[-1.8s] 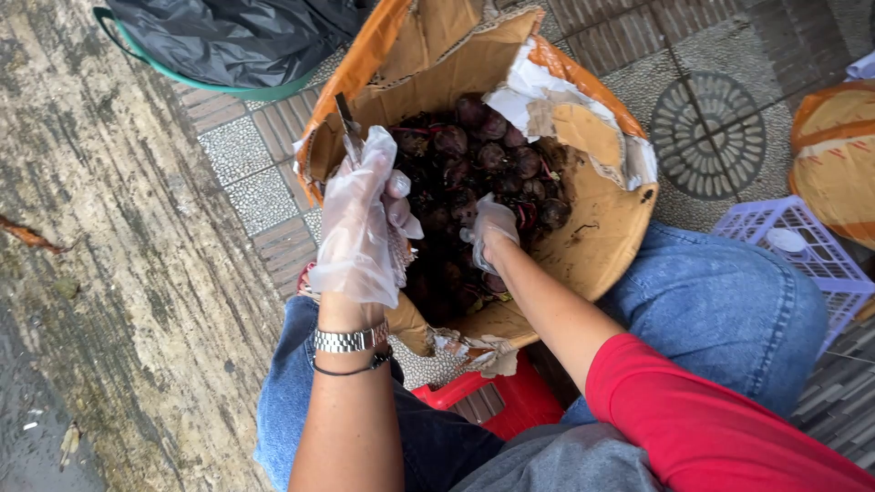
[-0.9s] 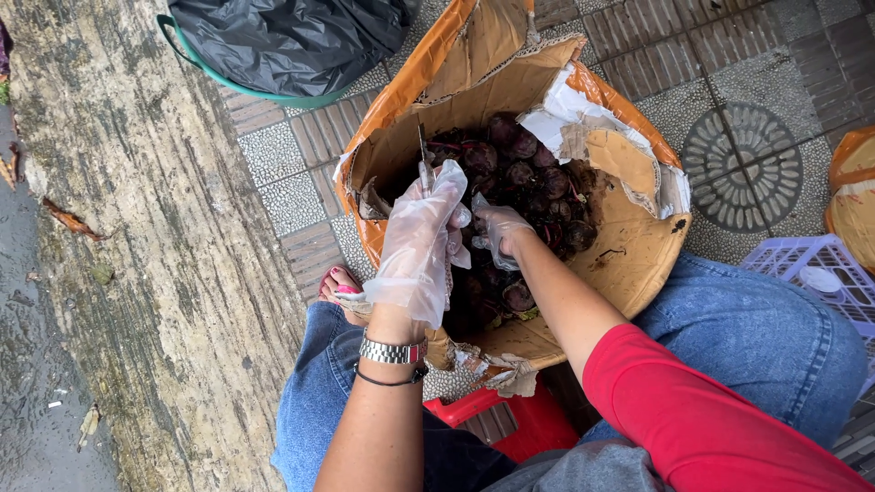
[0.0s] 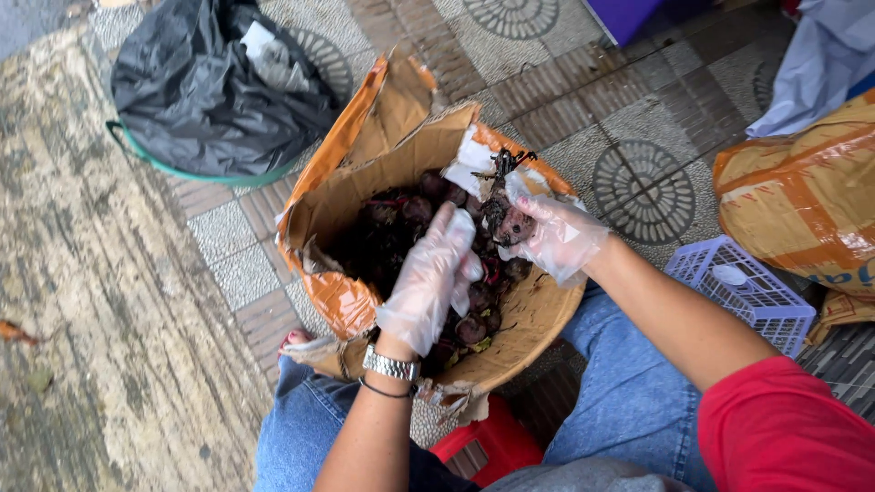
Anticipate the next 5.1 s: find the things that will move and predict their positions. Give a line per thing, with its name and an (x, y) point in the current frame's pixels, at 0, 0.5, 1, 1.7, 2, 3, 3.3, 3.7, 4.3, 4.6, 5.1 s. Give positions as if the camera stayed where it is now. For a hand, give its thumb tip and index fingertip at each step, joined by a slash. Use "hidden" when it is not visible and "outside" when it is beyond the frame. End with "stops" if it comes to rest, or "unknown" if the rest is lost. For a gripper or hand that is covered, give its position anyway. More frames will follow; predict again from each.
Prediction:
small knife: (407, 212) (485, 205) (478, 205) (466, 206) (473, 206) (495, 207) (499, 203) (494, 201) (481, 196) (483, 192) (492, 201)
large beetroot with dark stalks: (511, 224) (529, 201) (521, 190) (519, 186) (514, 192) (532, 208) (529, 214) (516, 217) (500, 220) (510, 215) (525, 205)
left hand: (467, 221)/(452, 212) (478, 195)/(482, 187) (529, 231)/(500, 197) (470, 191)/(460, 180) (528, 229)/(493, 193) (505, 215)/(479, 189) (508, 214)/(484, 192) (505, 213)/(480, 194) (493, 201)/(465, 196) (495, 198)/(470, 199) (499, 211)/(475, 195)
right hand: (524, 196)/(512, 199) (538, 174)/(506, 189) (535, 151)/(510, 165) (528, 132)/(498, 170) (520, 149)/(500, 176) (541, 167)/(510, 179) (532, 168)/(505, 185) (529, 179)/(505, 189) (505, 179)/(486, 186) (504, 156)/(489, 163) (515, 163)/(492, 178)

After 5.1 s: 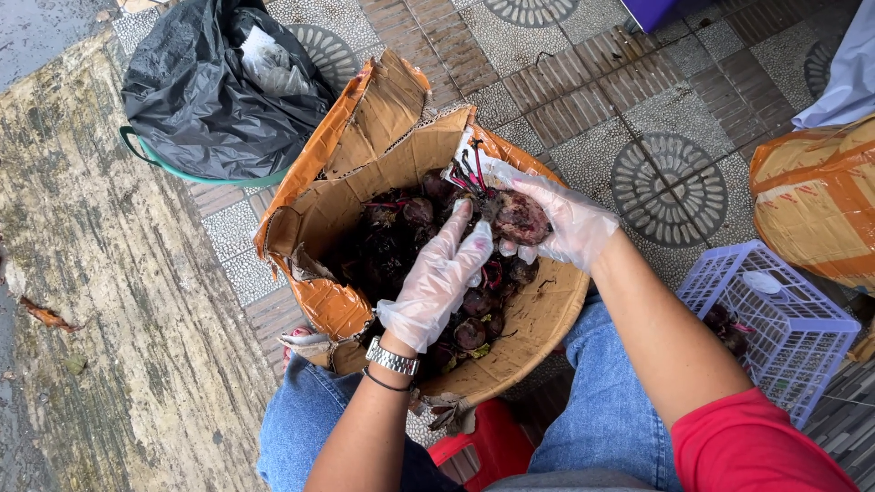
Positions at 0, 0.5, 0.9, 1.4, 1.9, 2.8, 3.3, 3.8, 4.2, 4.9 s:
small knife: (480, 216) (478, 215) (475, 213) (474, 212) (472, 215) (477, 216) (449, 205) (474, 211) (472, 209) (478, 217)
large beetroot with dark stalks: (520, 217) (517, 227) (512, 227) (509, 230) (515, 226) (516, 218) (500, 227) (516, 215) stops
left hand: (484, 229)/(465, 207) (489, 222)/(469, 197) (485, 225)/(471, 209) (491, 216)/(477, 206) (479, 231)/(457, 210) (487, 230)/(465, 201) (461, 218)/(439, 202) (477, 226)/(460, 201) (480, 224)/(463, 203) (486, 232)/(459, 208)
right hand: (508, 174)/(486, 188) (498, 182)/(481, 196) (505, 184)/(480, 196) (499, 186)/(478, 188) (497, 182)/(475, 184) (507, 179)/(495, 192) (490, 186)/(482, 207) (515, 176)/(495, 204) (504, 178)/(493, 201) (500, 175)/(494, 190)

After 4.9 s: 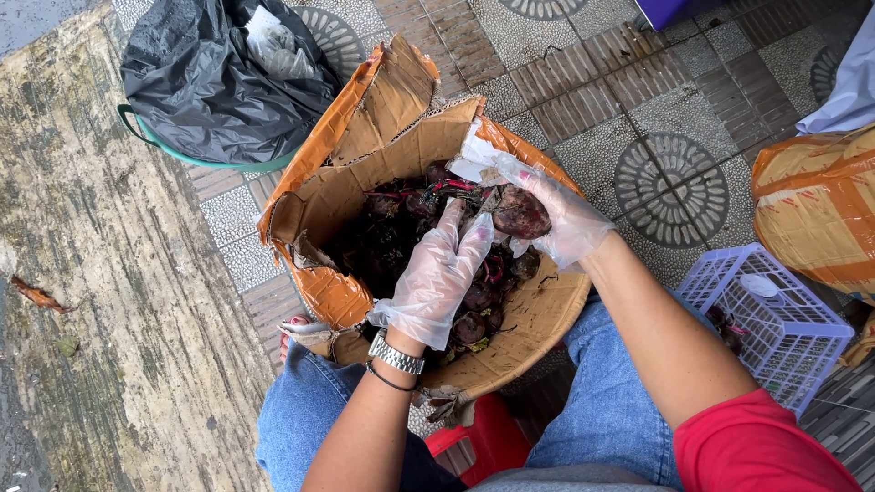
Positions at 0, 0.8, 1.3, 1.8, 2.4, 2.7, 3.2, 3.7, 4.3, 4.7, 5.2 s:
small knife: (485, 209) (476, 203) (480, 203) (483, 204) (473, 203) (463, 207) (485, 207) (484, 206) (472, 194) (468, 188) (435, 189)
left hand: (494, 225)/(466, 200) (497, 208)/(479, 194) (473, 211)/(473, 226) (488, 215)/(472, 192) (483, 209)/(478, 203) (461, 198)/(469, 212) (489, 220)/(472, 193) (487, 221)/(475, 191) (484, 210)/(464, 190) (477, 211)/(460, 203) (426, 197)/(454, 240)
right hand: (509, 168)/(502, 182) (507, 182)/(497, 169) (514, 160)/(489, 174) (514, 165)/(499, 189) (514, 168)/(503, 195) (511, 165)/(493, 194) (520, 152)/(487, 188) (518, 177)/(495, 197) (509, 179)/(484, 204) (502, 180)/(491, 201) (519, 157)/(493, 185)

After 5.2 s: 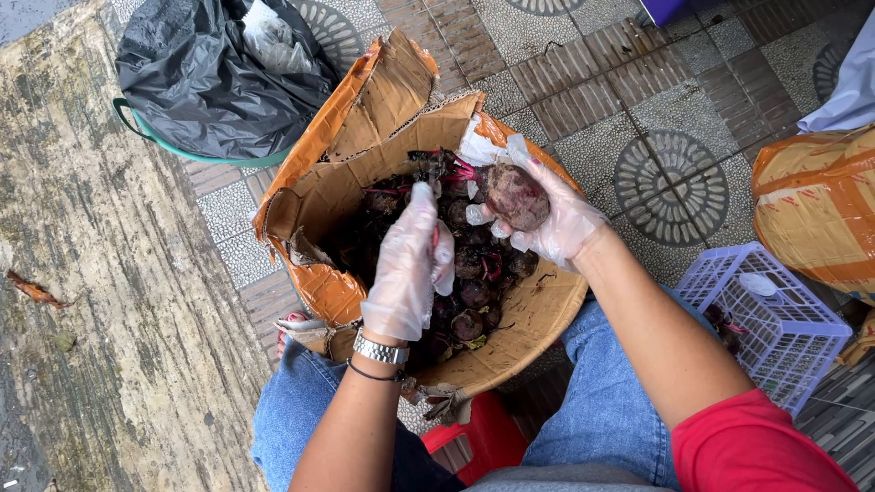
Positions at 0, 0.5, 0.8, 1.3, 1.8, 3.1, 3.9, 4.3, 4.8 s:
small knife: (432, 184) (473, 195) (467, 193) (466, 193) (465, 189) hidden (538, 259) (557, 310) (504, 281)
large beetroot with dark stalks: (517, 195) (519, 201) (515, 202) (514, 202) (513, 208) (513, 209) (645, 260) (579, 275) (537, 278)
left hand: (423, 193)/(451, 236) (481, 204)/(467, 181) (481, 204)/(457, 183) (474, 203)/(458, 182) (465, 212)/(459, 194) (423, 189)/(419, 194) (548, 297)/(517, 249) (561, 340)/(537, 275) (505, 311)/(484, 259)
right hand: (518, 153)/(491, 181) (523, 158)/(488, 187) (522, 172)/(490, 203) (522, 166)/(488, 202) (523, 171)/(488, 211) (525, 199)/(495, 176) (665, 252)/(611, 212) (601, 237)/(562, 233) (520, 229)/(511, 211)

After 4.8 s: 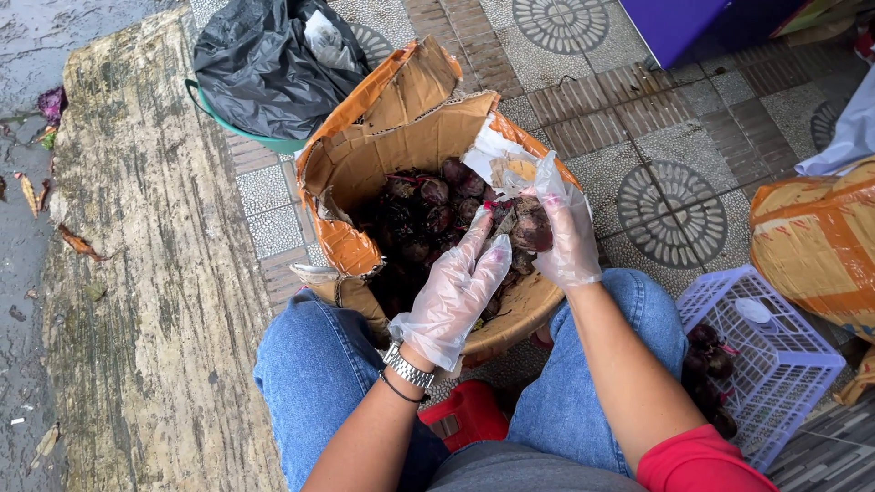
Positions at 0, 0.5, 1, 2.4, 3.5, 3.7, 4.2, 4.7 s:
small knife: (503, 228) (476, 205) (485, 209) (428, 193) (496, 210) (449, 205) (464, 278) (428, 215)
large beetroot with dark stalks: (532, 225) (507, 213) (515, 217) (527, 215) (521, 223) (592, 217) (755, 377) hidden
left hand: (501, 249)/(488, 213) (487, 219)/(475, 199) (483, 235)/(471, 204) (435, 216)/(419, 184) (499, 238)/(495, 202) (457, 219)/(421, 180) (444, 286)/(433, 266) (437, 231)/(409, 188)
right hand: (519, 173)/(514, 172) (494, 178)/(514, 159) (497, 223)/(510, 175) (547, 169)/(545, 154) (541, 195)/(549, 184) (616, 180)/(620, 172) (807, 389)/(768, 389) (827, 222)/(823, 262)

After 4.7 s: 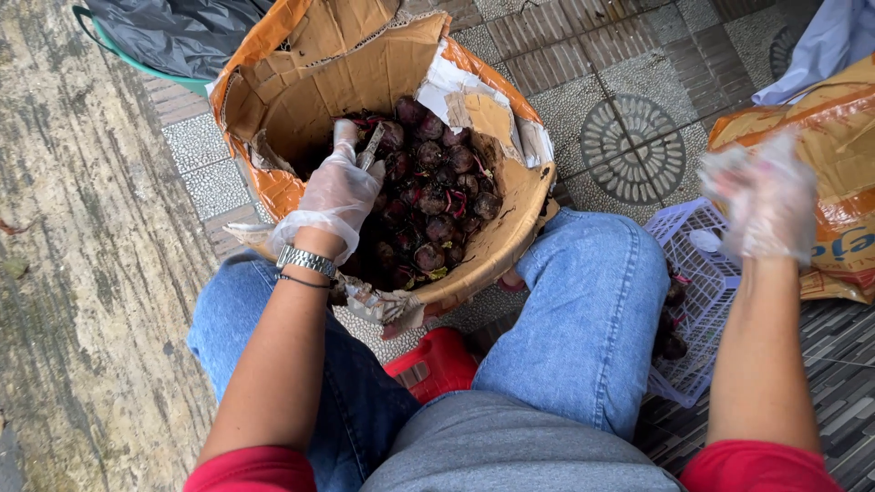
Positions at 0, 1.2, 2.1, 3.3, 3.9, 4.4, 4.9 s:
small knife: (369, 152) (281, 113) (408, 108) (387, 79) (394, 91) (383, 85) (389, 91)
beetroot with long pink stem: hidden (417, 151) (444, 111) (433, 97) (436, 107) (423, 111) (431, 106)
left hand: (380, 169)/(346, 122) (304, 111)/(315, 119) (411, 115)/(401, 95) (378, 91)/(375, 80) (393, 102)/(386, 80) (375, 90)/(380, 88) (387, 103)/(382, 84)
right hand: (770, 134)/(763, 174) (413, 139)/(411, 147) (455, 65)/(432, 76) (443, 60)/(423, 89) (438, 69)/(428, 100) (431, 78)/(420, 103) (433, 67)/(420, 97)

